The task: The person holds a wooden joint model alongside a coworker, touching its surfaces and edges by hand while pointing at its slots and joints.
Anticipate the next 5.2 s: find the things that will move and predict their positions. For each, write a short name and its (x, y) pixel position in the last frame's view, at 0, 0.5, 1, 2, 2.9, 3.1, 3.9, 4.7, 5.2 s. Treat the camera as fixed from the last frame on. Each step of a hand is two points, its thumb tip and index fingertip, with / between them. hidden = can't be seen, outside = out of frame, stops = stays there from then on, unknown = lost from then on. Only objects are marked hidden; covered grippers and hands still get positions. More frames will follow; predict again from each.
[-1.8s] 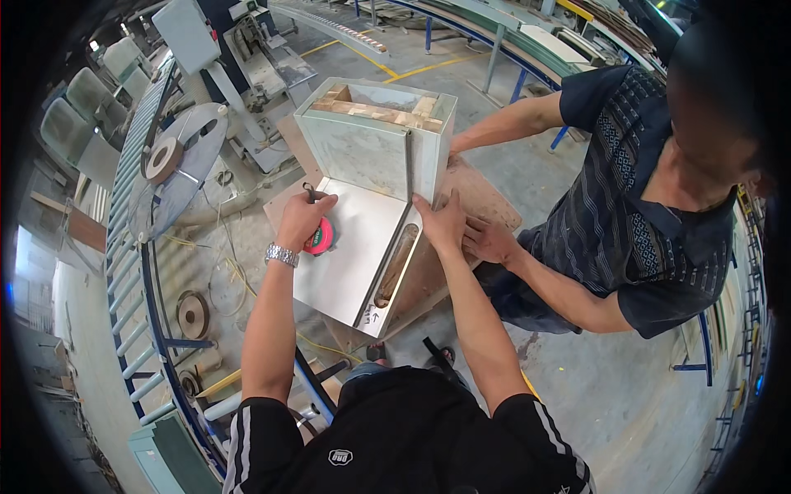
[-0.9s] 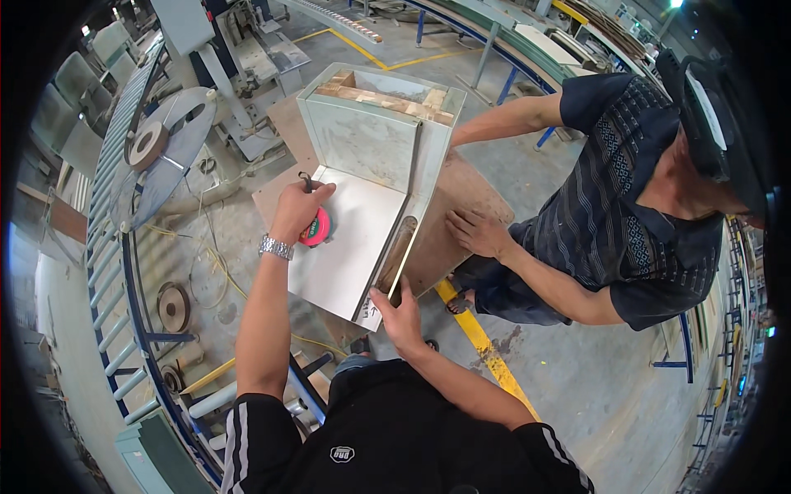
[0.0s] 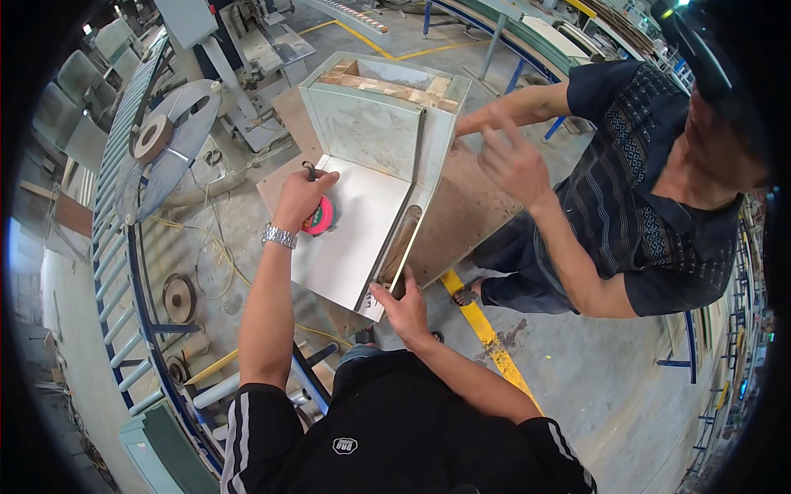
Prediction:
L-shaped wooden joint model: (377, 177) (375, 176) (375, 178) (377, 176) (379, 178) (383, 180) (385, 178) (403, 212) (406, 211)
left hand: (334, 175)/(326, 184) (333, 176)/(325, 185) (334, 176)/(325, 184) (335, 177)/(326, 185) (340, 173)/(329, 182) (345, 174)/(334, 181) (342, 172)/(332, 174) (353, 191)/(344, 180) (351, 190)/(343, 179)
right hand: (373, 286)/(395, 267) (373, 288)/(402, 268) (375, 286)/(403, 267) (385, 280)/(407, 267) (386, 283)/(408, 268) (384, 290)/(406, 273) (432, 169)/(478, 133) (472, 257)/(521, 213) (483, 238)/(497, 208)

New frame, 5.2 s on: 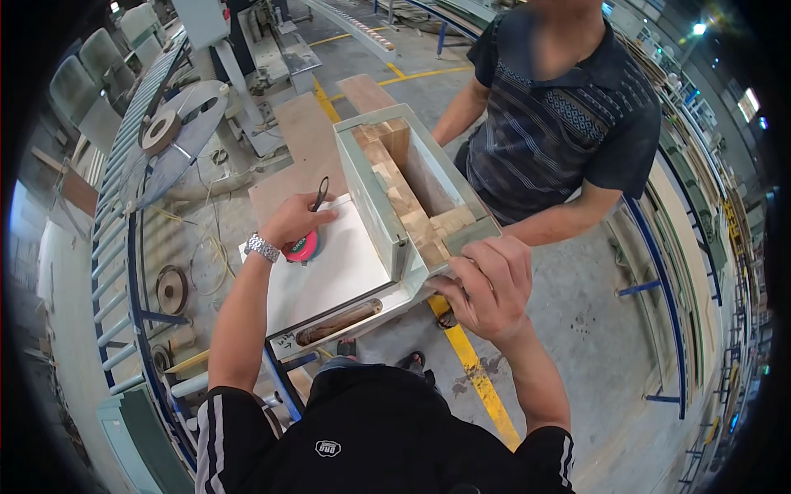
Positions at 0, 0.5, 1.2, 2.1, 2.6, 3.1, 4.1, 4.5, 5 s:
L-shaped wooden joint model: (378, 245) (372, 240) (372, 238) (371, 240) (359, 226) (359, 229) (369, 219) (365, 216) (362, 217)
right hand: (442, 282)/(455, 257) (434, 276)/(455, 264) (432, 277)/(457, 260) (422, 271)/(449, 243) (359, 236)/(384, 179) (355, 234)/(381, 214) (305, 245)/(335, 194) (310, 258)/(342, 212) (307, 250)/(342, 217)

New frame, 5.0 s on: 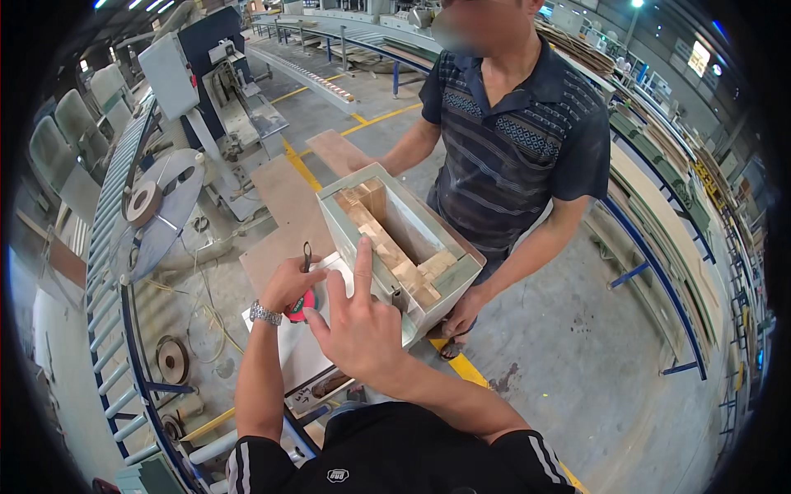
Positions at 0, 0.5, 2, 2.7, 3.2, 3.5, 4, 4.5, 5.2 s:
L-shaped wooden joint model: (355, 272) (356, 269) (374, 226) (377, 235) (359, 237) (389, 229) (386, 241) (407, 257) (404, 257)
pink tape measure: (300, 306) (304, 304) (285, 360) (299, 360) (298, 368) (297, 370) (291, 227) (357, 220) (366, 235)
left hand: (325, 273)/(316, 263) (329, 268)/(322, 260) (278, 327)/(282, 333) (291, 328)/(290, 332) (293, 334)/(288, 338) (296, 333)/(292, 337) (299, 196)/(305, 178) (386, 189)/(401, 176) (401, 202)/(412, 183)
right hand: (312, 310)/(339, 276) (313, 302)/(339, 274) (361, 302)/(368, 261) (370, 305)/(378, 264) (358, 228)/(359, 209) (355, 144)/(362, 124) (383, 172)/(381, 144) (425, 213)/(440, 188) (437, 223)/(460, 206)

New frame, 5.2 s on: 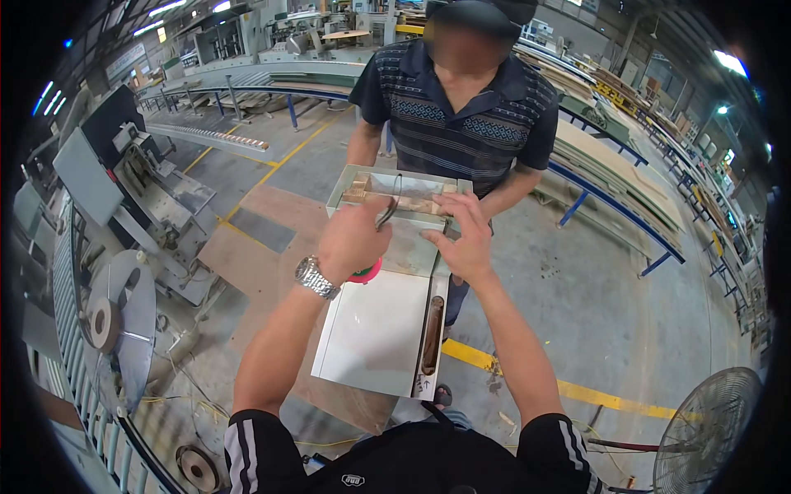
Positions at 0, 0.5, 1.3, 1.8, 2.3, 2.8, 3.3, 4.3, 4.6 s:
pink tape measure: (366, 269) (335, 311) (273, 365) (280, 357) (261, 355) (259, 353) (248, 346) stops
left hand: (387, 226)/(390, 206) (340, 270)/(329, 240) (276, 359)/(260, 356) (299, 361)/(280, 354) (282, 359)/(262, 367) (283, 360)/(254, 359) (270, 350)/(236, 351) (272, 350)/(244, 354) (272, 351)/(244, 355)
right hand: (424, 233)/(442, 210) (445, 311)/(453, 288) (439, 382)/(441, 366) (422, 388)/(425, 345) (421, 391)/(421, 351) (526, 436)/(522, 417) (537, 463)/(532, 435) (521, 452)/(509, 440) (521, 450)/(509, 435)

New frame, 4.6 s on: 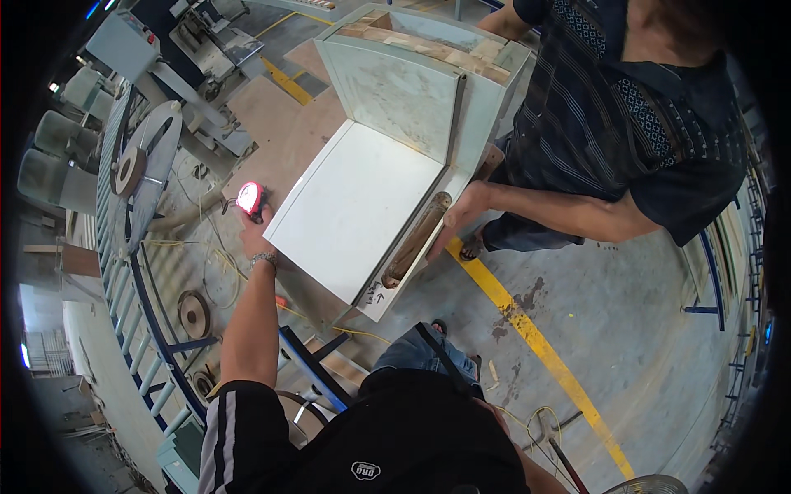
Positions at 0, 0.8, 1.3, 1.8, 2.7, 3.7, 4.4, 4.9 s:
right hand: (473, 426)/(470, 403) (474, 424)/(476, 399) (476, 425)/(478, 399) (475, 426)/(478, 401) (477, 427)/(481, 401) (472, 419)/(475, 394) (477, 407)/(480, 381) (481, 402)/(483, 375)

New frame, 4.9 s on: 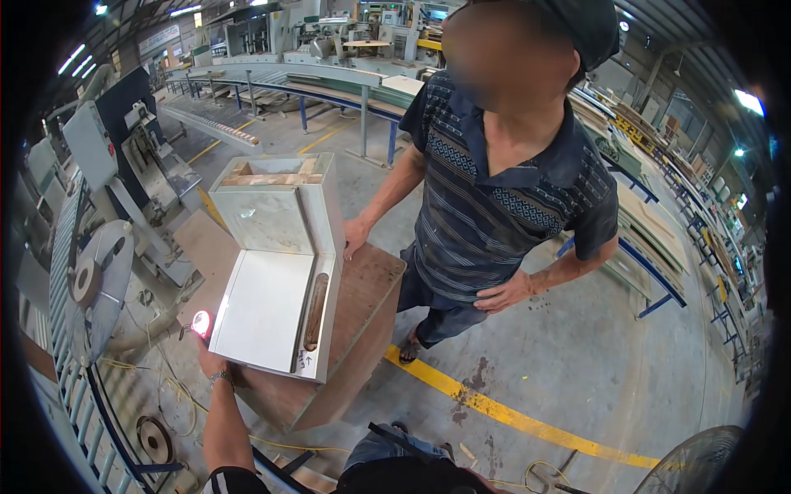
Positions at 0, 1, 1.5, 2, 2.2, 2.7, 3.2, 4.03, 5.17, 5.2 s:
right hand: (445, 470)/(439, 448) (443, 462)/(436, 440) (306, 346)/(321, 292) (285, 346)/(306, 305) (288, 348)/(302, 311) (440, 425)/(446, 429) (470, 492)/(471, 485) (452, 480)/(445, 464) (453, 491)/(438, 470) (453, 490)/(438, 469)

